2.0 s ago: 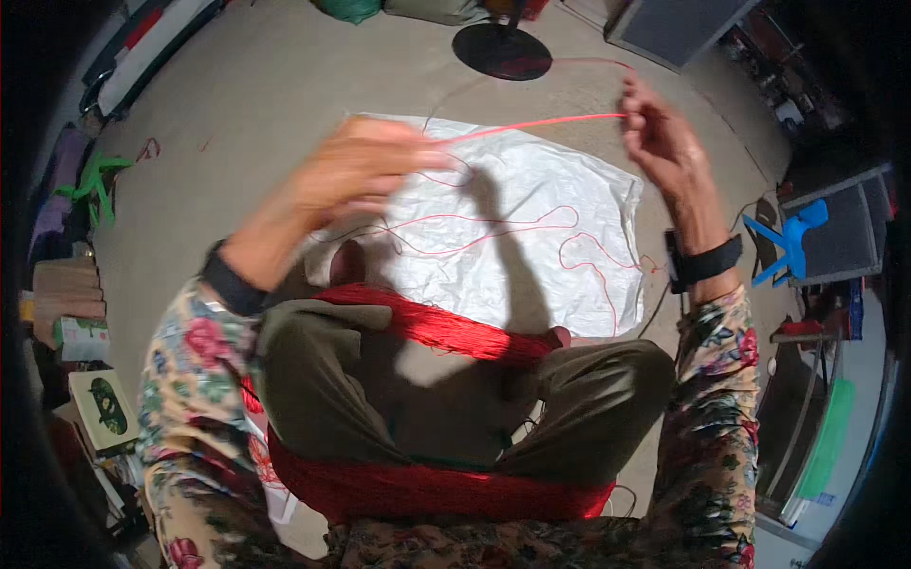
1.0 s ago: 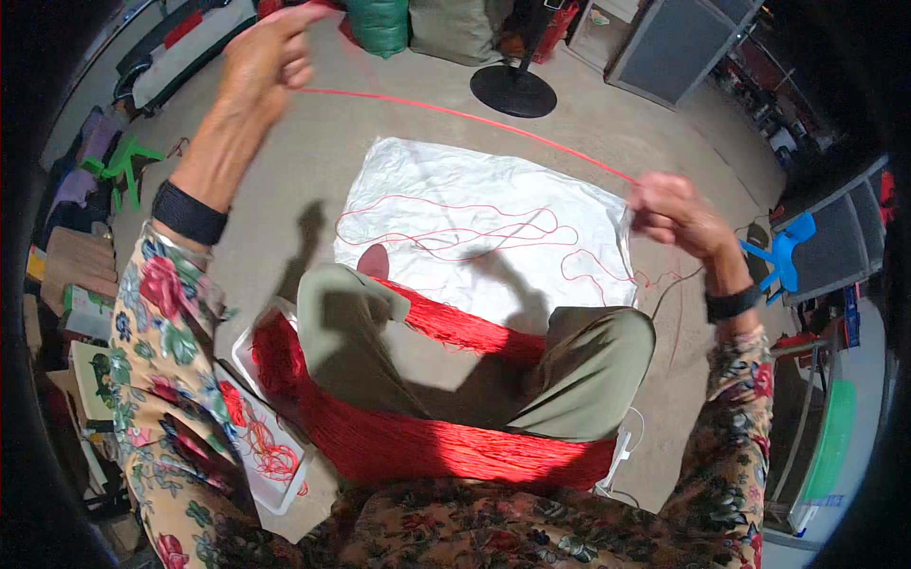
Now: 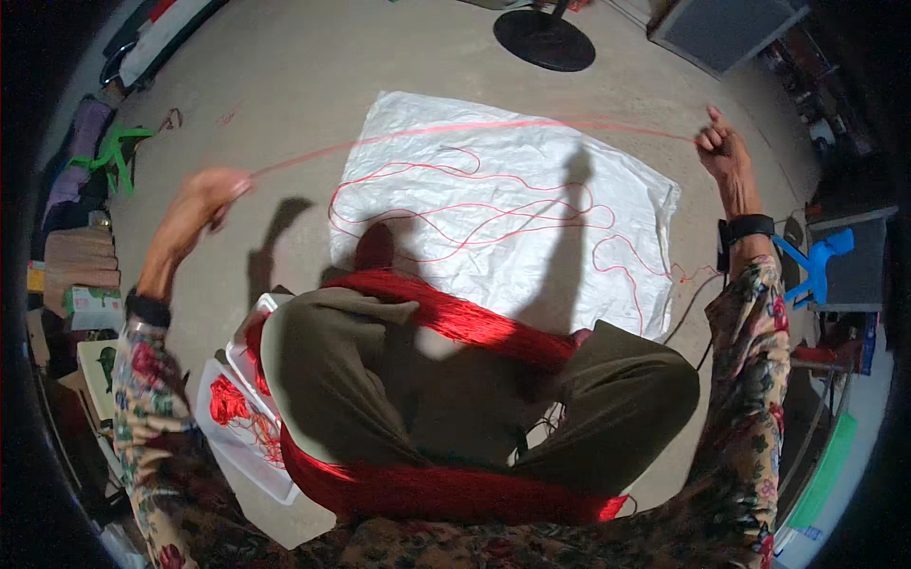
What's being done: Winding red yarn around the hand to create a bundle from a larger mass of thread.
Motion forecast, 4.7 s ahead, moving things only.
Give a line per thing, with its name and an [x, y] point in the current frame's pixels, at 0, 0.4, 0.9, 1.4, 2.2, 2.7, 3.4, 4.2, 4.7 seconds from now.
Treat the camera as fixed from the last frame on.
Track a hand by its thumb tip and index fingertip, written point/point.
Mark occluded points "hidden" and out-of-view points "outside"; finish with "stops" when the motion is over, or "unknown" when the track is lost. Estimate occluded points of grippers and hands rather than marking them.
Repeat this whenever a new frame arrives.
long red yarn strand: [477, 125] [442, 215] [463, 348] [615, 163] [615, 150] [465, 230] [567, 155] [657, 143] [507, 238]
left hand: [242, 182]/[244, 193] [158, 253]/[174, 266] unknown
right hand: [714, 117]/[708, 108] [571, 145]/[576, 160] [807, 346]/[732, 343] [673, 352]/[587, 371] [629, 102]/[601, 103] [730, 158]/[721, 161] [788, 317]/[784, 327] [712, 75]/[696, 70] [669, 177]/[667, 183]

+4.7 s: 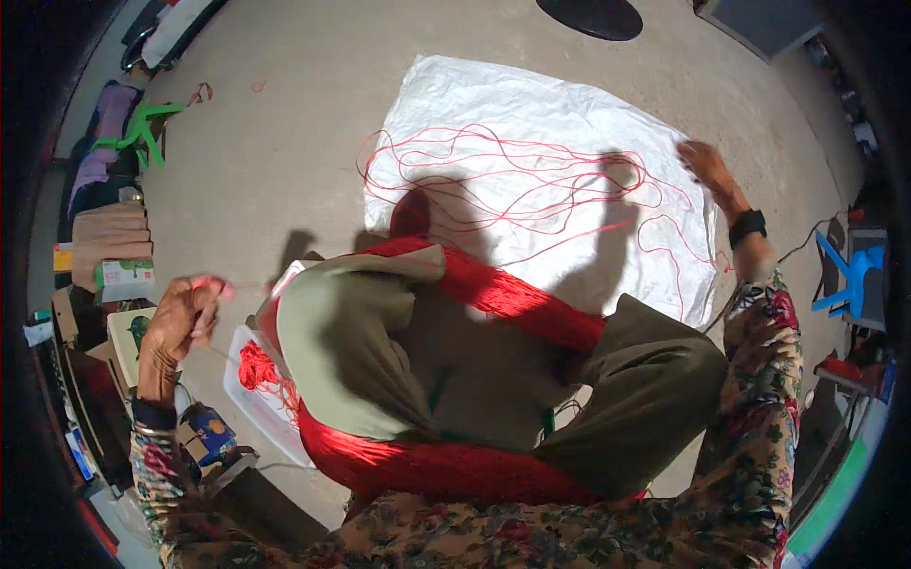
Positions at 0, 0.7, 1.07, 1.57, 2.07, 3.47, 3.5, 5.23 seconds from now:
long red yarn strand: [505, 192] [585, 109] [557, 197] [501, 108] [478, 175] [544, 85] [533, 95] [660, 139]
left hand: [215, 279]/[222, 296] outside [532, 97]/[488, 114] [261, 157]/[263, 167] [179, 148]/[213, 157] [369, 100]/[364, 113] [329, 114]/[319, 127] [665, 162]/[664, 179]
right hand: [680, 148]/[677, 155] [806, 293]/[799, 302] [725, 189]/[714, 194] [731, 119]/[722, 111] [541, 100]/[525, 118] [739, 102]/[729, 89] [748, 118]/[740, 106] [703, 63]/[684, 62]

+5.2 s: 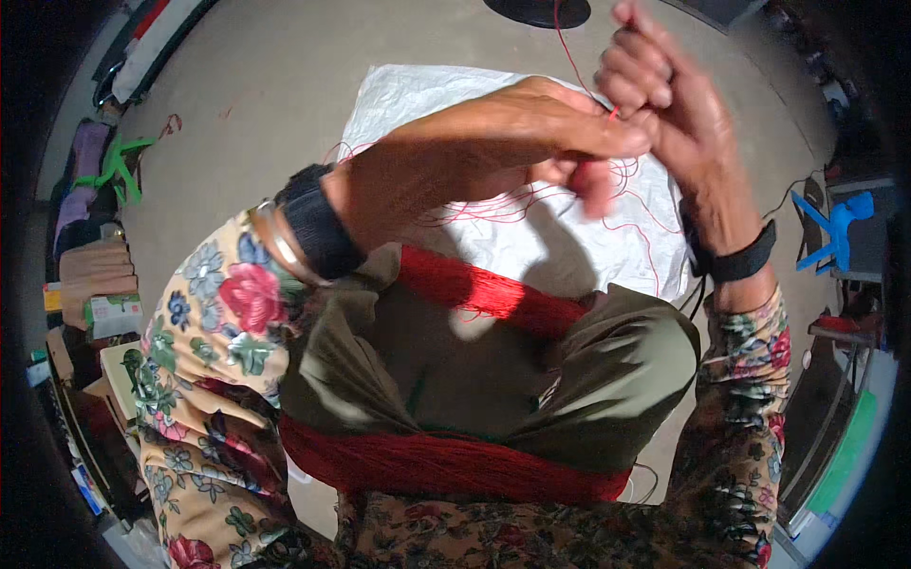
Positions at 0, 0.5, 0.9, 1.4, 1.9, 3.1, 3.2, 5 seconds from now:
long red yarn strand: [609, 117] [446, 166] [353, 235] [454, 200] [544, 199] [326, 280] [347, 237] [228, 382]
left hand: [609, 140]/[616, 156] [176, 259]/[182, 273] [173, 61]/[225, 63] [145, 71]/[159, 61] [613, 65]/[620, 98] unknown
right hand: [653, 34]/[632, 36] [741, 117]/[734, 118] [304, 179]/[316, 182] [771, 255]/[764, 268] [629, 13]/[646, 46] [666, 350]/[643, 350] [719, 294]/[706, 307] [353, 561]/[290, 509]

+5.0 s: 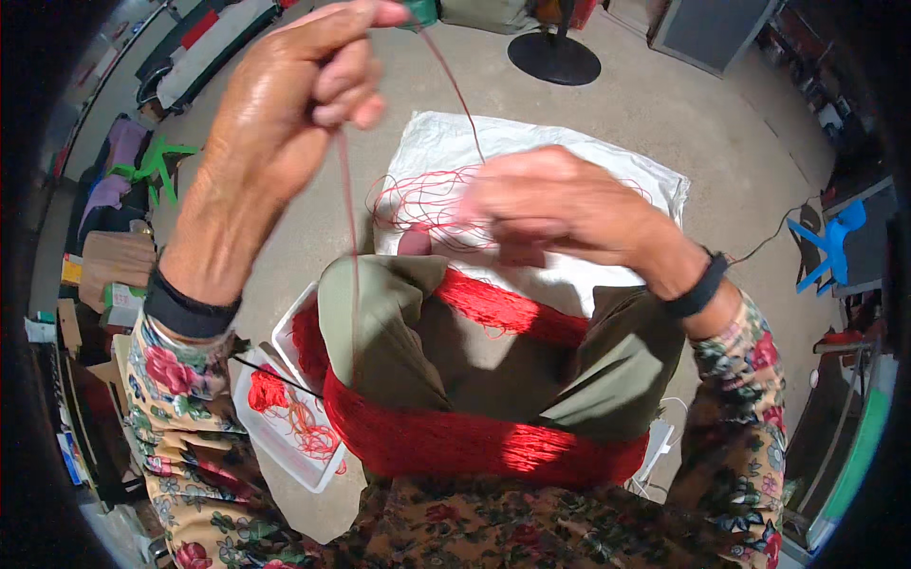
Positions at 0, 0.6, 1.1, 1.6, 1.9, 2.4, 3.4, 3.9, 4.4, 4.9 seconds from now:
long red yarn strand: [434, 199] [470, 161] [550, 199] [596, 143] [522, 183] [511, 171] [559, 191] [551, 178] [574, 167] [529, 179]
left hand: [365, 7]/[403, 17] [377, 13]/[403, 19] [379, 80]/[383, 83] [515, 139]/[521, 145] [252, 205]/[253, 215] [339, 105]/[358, 126] [526, 129]/[520, 133] [437, 142]/[448, 155] [578, 138]/[588, 140] [251, 227]/[249, 242]
right hand: [518, 231]/[484, 219] [568, 249]/[538, 273] [767, 274]/[762, 284] [668, 104]/[653, 104] [737, 186]/[733, 183] [531, 134]/[520, 147] [672, 200]/[668, 203] [699, 142]/[692, 136] [580, 53]/[575, 61] [689, 188]/[684, 186]

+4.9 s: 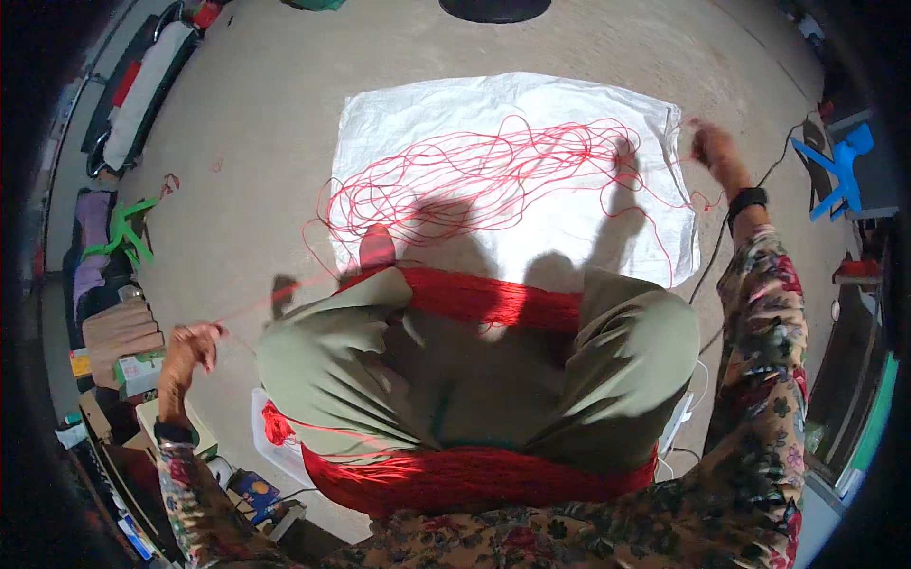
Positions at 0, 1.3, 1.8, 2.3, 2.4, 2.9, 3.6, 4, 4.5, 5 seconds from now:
long red yarn strand: [477, 178] [588, 162] [481, 169] [418, 217] [396, 240] [208, 258] [496, 193] [551, 95] [495, 179] [548, 198]
left hand: [208, 320]/[213, 331] [566, 171]/[571, 181] [261, 232]/[262, 245] [144, 163]/[164, 173] [90, 169]/[111, 171] [78, 125]/[110, 98] [459, 9]/[461, 19] [451, 110]/[469, 131] [217, 261]/[225, 273] [259, 272]/[257, 259]
right hand: [695, 126]/[687, 124] [627, 100]/[618, 112] [697, 99]/[690, 100] [428, 141]/[429, 162] [358, 185]/[356, 191] [411, 360]/[434, 379] [754, 103]/[732, 102] [667, 31]/[651, 34] [678, 213]/[670, 212] [640, 449]/[630, 446]

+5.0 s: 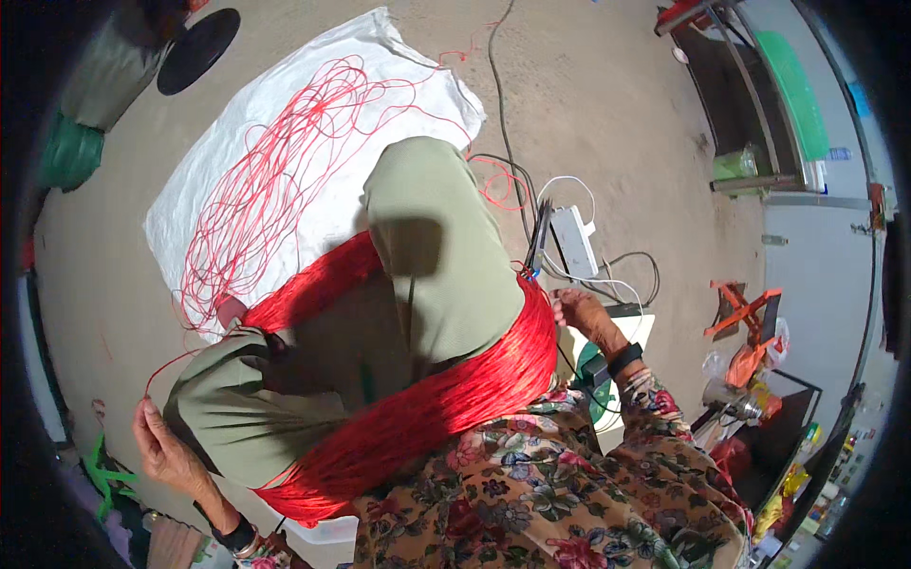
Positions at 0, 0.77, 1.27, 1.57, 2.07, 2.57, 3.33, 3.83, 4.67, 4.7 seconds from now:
long red yarn strand: [278, 178] [257, 202] [275, 181] [303, 162] [287, 147] [260, 154] [191, 247] [151, 364] [188, 436] [189, 436]
large blue-handled scissors: [538, 239] [538, 239] [538, 239] [539, 246] [532, 247] [539, 237] [534, 205] [562, 156] [423, 68] [424, 73]
left hand: [146, 406]/[144, 400] [130, 476]/[135, 471] unknown
right hand: [561, 290]/[551, 295] [469, 136]/[445, 145] [581, 187]/[568, 185] [550, 239]/[540, 240] [525, 277]/[531, 281] [518, 275]/[526, 279] [513, 269]/[509, 276] [560, 206]/[556, 220] [471, 159]/[452, 151] [469, 165]/[448, 156]

